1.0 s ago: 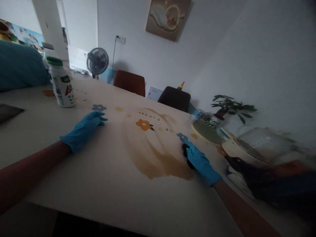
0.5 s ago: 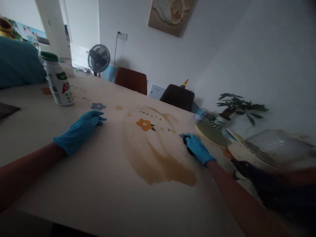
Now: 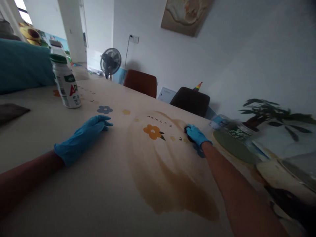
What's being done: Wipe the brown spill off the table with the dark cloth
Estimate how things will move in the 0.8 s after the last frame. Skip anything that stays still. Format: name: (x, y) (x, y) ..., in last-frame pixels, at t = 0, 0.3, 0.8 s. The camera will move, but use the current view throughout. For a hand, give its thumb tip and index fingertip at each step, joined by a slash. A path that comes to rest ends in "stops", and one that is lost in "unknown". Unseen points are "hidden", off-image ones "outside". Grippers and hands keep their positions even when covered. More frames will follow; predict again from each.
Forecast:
dark wiping cloth: (189, 133) (178, 123) (159, 117)
right hand: (185, 129)/(183, 125) (176, 122)/(174, 117) (157, 118)/(153, 111)

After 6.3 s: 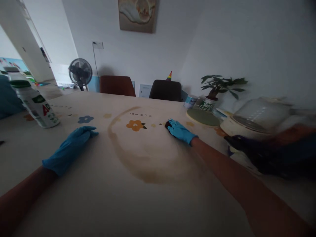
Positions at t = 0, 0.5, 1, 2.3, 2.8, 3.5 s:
dark wiping cloth: (169, 126) hidden hidden (125, 142) (160, 153) (137, 157)

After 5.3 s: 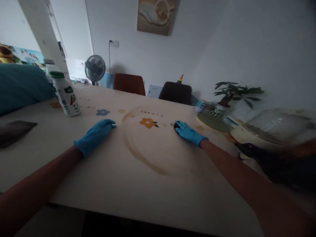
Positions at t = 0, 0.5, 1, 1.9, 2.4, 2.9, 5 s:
dark wiping cloth: hidden (166, 146) (136, 128) (148, 109) (172, 115) (173, 125) (129, 119)

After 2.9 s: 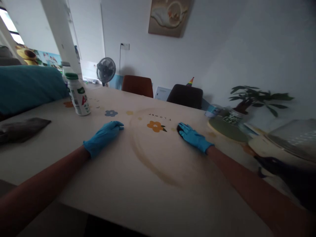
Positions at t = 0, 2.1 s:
dark wiping cloth: (182, 130) (135, 121)
right hand: (178, 131)/(177, 124) (132, 120)/(131, 115)

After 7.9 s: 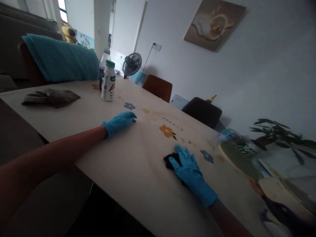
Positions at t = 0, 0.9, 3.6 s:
dark wiping cloth: (176, 164) hidden (203, 164)

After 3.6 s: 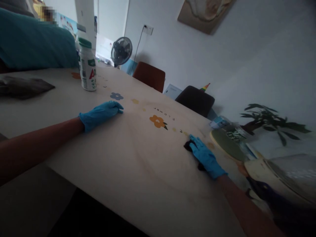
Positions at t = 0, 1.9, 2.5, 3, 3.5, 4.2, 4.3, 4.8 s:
dark wiping cloth: (194, 151) (165, 115) (145, 124) (155, 158) (140, 141) (152, 111) (156, 113) (174, 124)
right hand: (191, 144)/(188, 136) (161, 108)/(161, 111) (138, 120)/(139, 113) (147, 156)/(140, 139) (132, 138)/(127, 128) (149, 103)/(149, 103) (154, 104)/(155, 104) (172, 118)/(171, 115)

